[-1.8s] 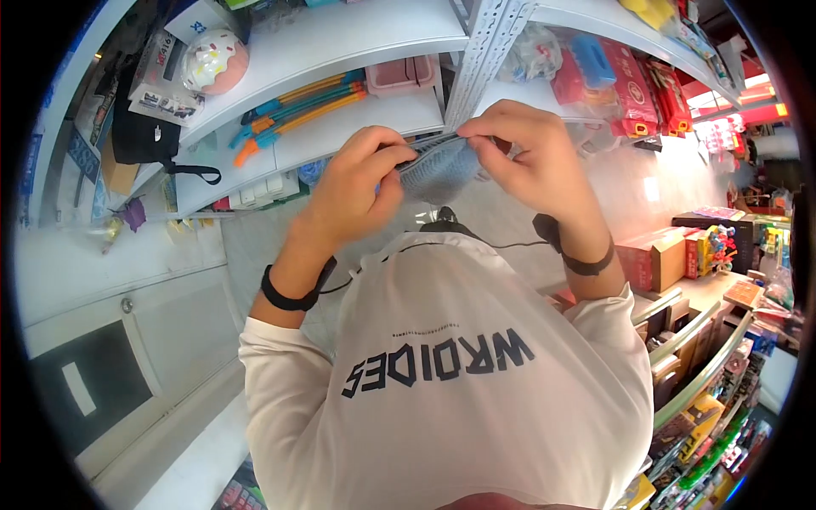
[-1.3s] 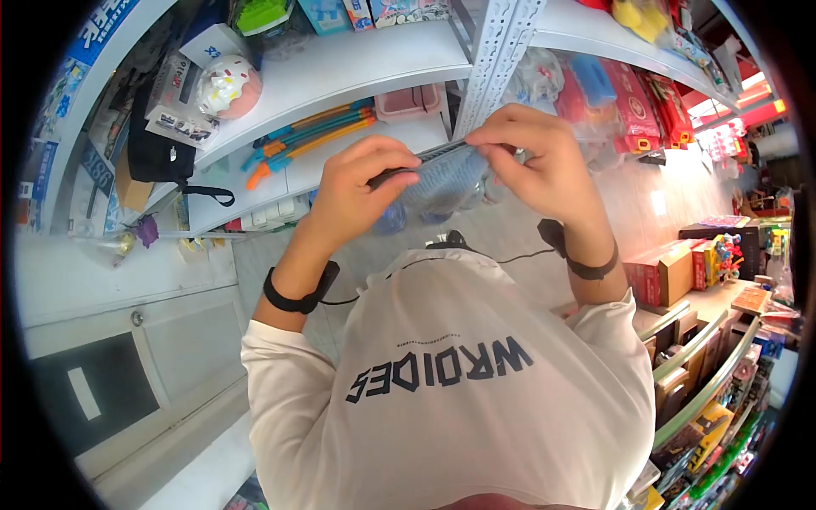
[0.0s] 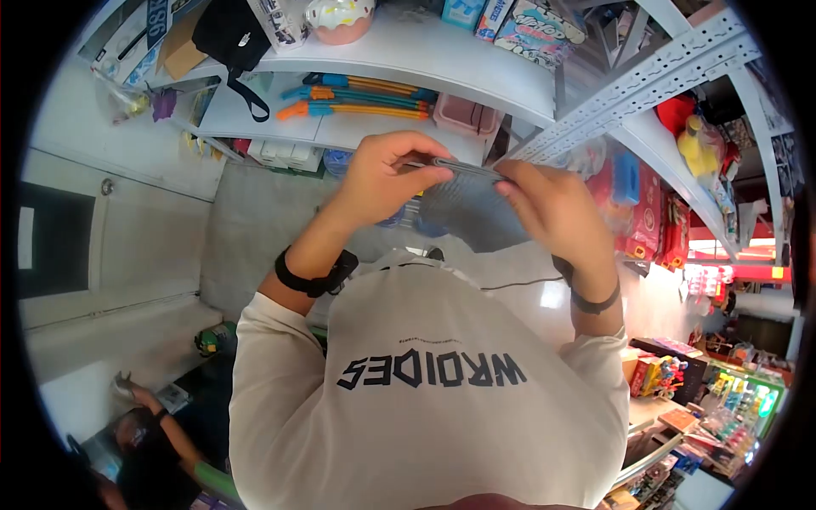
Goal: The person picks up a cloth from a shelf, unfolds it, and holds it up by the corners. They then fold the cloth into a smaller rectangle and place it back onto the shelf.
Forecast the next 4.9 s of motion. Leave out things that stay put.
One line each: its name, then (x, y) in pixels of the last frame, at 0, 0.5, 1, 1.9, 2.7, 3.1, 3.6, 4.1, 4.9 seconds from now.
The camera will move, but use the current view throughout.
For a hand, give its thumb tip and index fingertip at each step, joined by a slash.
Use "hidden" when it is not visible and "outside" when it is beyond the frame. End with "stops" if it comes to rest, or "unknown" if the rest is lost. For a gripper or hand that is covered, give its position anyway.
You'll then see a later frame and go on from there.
blue-grey ribbed cloth: (472, 207) (474, 208) (445, 214) (522, 197) (576, 138) (566, 94) (500, 61) (474, 73) (471, 66)
left hand: (441, 174)/(446, 154) (470, 180)/(468, 163) (437, 196)/(430, 165) (475, 194)/(472, 179) (492, 144)/(495, 136) (470, 92)/(476, 87) (405, 39)/(408, 33) (420, 30)/(420, 27) (389, 67)/(380, 76)
right hand: (499, 189)/(505, 171) (482, 188)/(491, 168) (456, 179)/(460, 166) (549, 172)/(552, 157) (626, 88)/(628, 94) (640, 60)/(638, 72) (593, 58)/(588, 69) (546, 69)/(546, 80) (529, 97)/(540, 82)

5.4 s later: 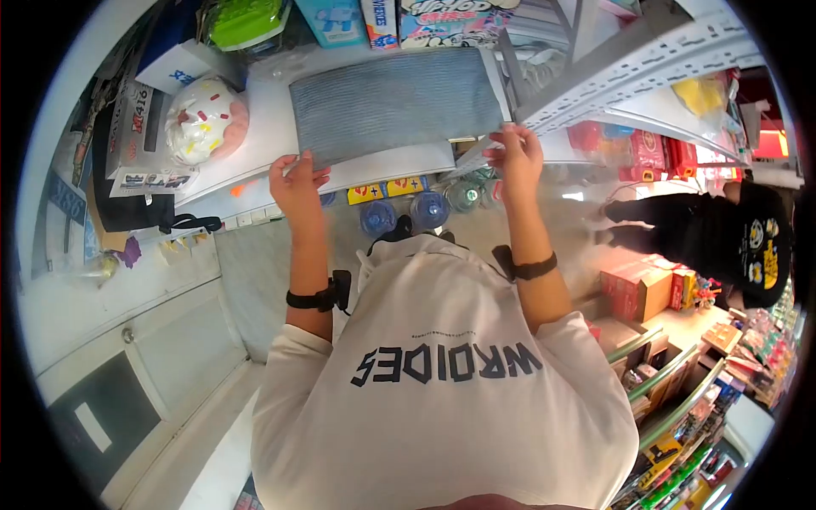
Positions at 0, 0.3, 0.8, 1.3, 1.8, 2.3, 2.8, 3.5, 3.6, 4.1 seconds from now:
left hand: (306, 150)/(297, 153) (297, 145)/(292, 141) (298, 147)/(292, 142) (293, 143)/(289, 152) (298, 150)/(298, 150) (300, 156)/(300, 154) (299, 157)/(300, 157) (295, 160)/(289, 160) (305, 162)/(306, 162) (328, 160)/(331, 163)
right hand: (506, 124)/(505, 125) (488, 117)/(499, 111) (490, 117)/(500, 115) (493, 101)/(504, 103) (494, 104)/(499, 100) (489, 110)/(496, 110) (492, 120)/(499, 124) (486, 133)/(482, 136) (486, 134)/(482, 135) (474, 140)/(476, 147)

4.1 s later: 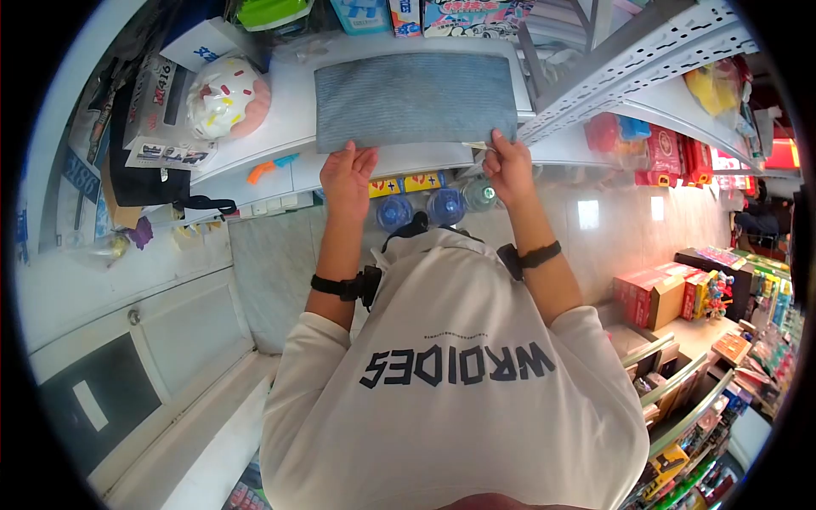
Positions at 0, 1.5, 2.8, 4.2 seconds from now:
left hand: (349, 141)/(352, 145) (388, 89)/(365, 58) (362, 95)/(350, 60) (329, 69)/(327, 53)
right hand: (495, 129)/(497, 135) (402, 89)/(416, 52) (445, 81)/(470, 47) (482, 55)/(487, 38)

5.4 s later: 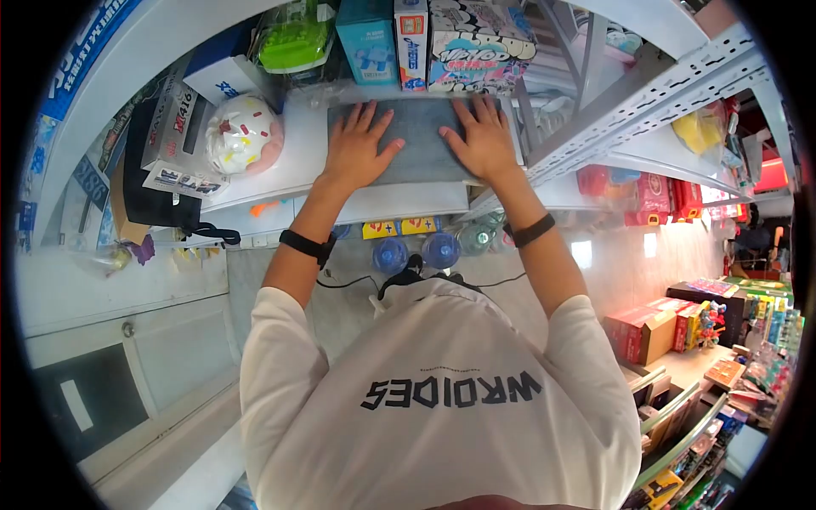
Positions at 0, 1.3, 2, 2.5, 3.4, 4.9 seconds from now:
blue-grey ribbed cloth: (418, 143) (423, 136) (439, 128) (434, 136) (411, 137) (416, 132)
left hand: (398, 141)/(386, 107) (389, 176)/(395, 140) (385, 177)/(398, 146) (410, 176)/(415, 141) (379, 172)/(357, 137) (359, 133)/(341, 103)
right hand: (444, 128)/(459, 96) (433, 179)/(426, 145) (421, 179)/(412, 152) (407, 169)/(417, 132) (452, 152)/(477, 116) (461, 149)/(482, 122)

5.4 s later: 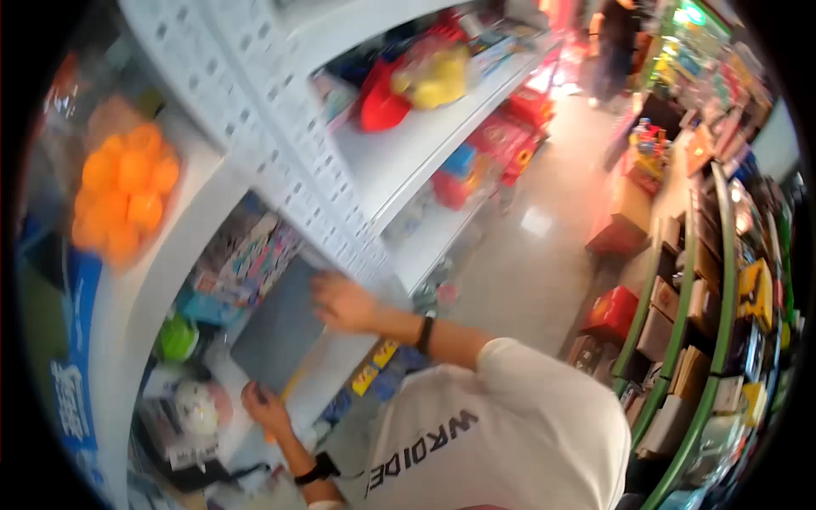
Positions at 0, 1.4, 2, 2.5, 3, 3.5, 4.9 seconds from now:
blue-grey ribbed cloth: (281, 331) (283, 330) (286, 332) (289, 334) (288, 335) (285, 339) (266, 342)
left hand: (260, 384)/(251, 380) (264, 396)/(271, 399) (268, 389)/(276, 392) (266, 392)/(275, 394) (265, 395)/(272, 397) (257, 386)/(256, 389) (255, 347)/(248, 347)
right hand: (324, 315)/(323, 295) (340, 284)/(347, 303) (343, 286)/(350, 302) (353, 298)/(359, 310) (349, 296)/(355, 308) (333, 294)/(334, 291) (269, 328)/(262, 317)

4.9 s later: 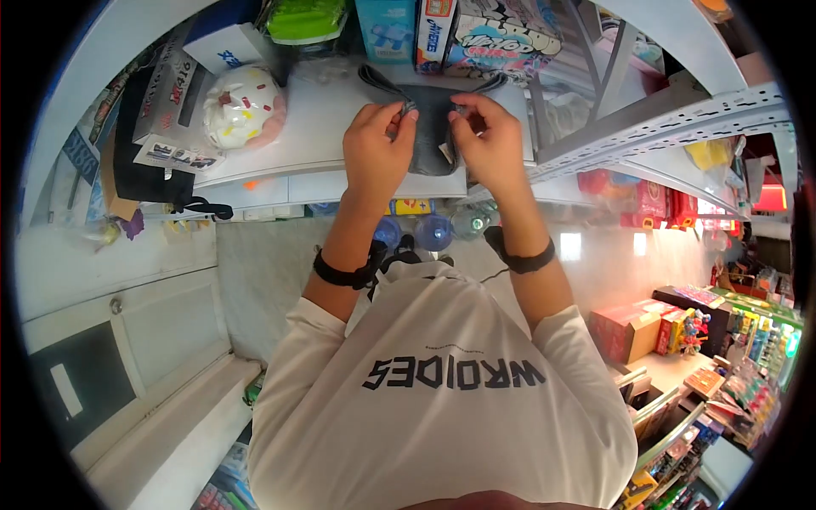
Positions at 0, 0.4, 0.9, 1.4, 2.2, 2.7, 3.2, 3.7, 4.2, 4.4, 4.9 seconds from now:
blue-grey ribbed cloth: (431, 121) (426, 86) (420, 88) (415, 115) (416, 118) (422, 112) (434, 114) (472, 164) (489, 218) (486, 227) (474, 216)
left hand: (414, 112)/(402, 103) (427, 112)/(419, 102) (429, 127)/(429, 106) (434, 199)/(427, 163) (427, 178)/(422, 169) (409, 172)/(406, 164) (391, 166)/(391, 159) (419, 223)/(420, 214) (445, 257)/(447, 248) (443, 258)/(442, 250) (441, 245)/(435, 239)
right hand: (454, 114)/(456, 99) (440, 117)/(435, 97) (434, 104)/(437, 95) (431, 98)/(432, 88) (436, 88)/(439, 78) (447, 77)/(449, 67) (479, 79)/(479, 72) (523, 125)/(519, 117) (532, 202)/(526, 185) (531, 216)/(527, 198) (525, 190)/(523, 175)

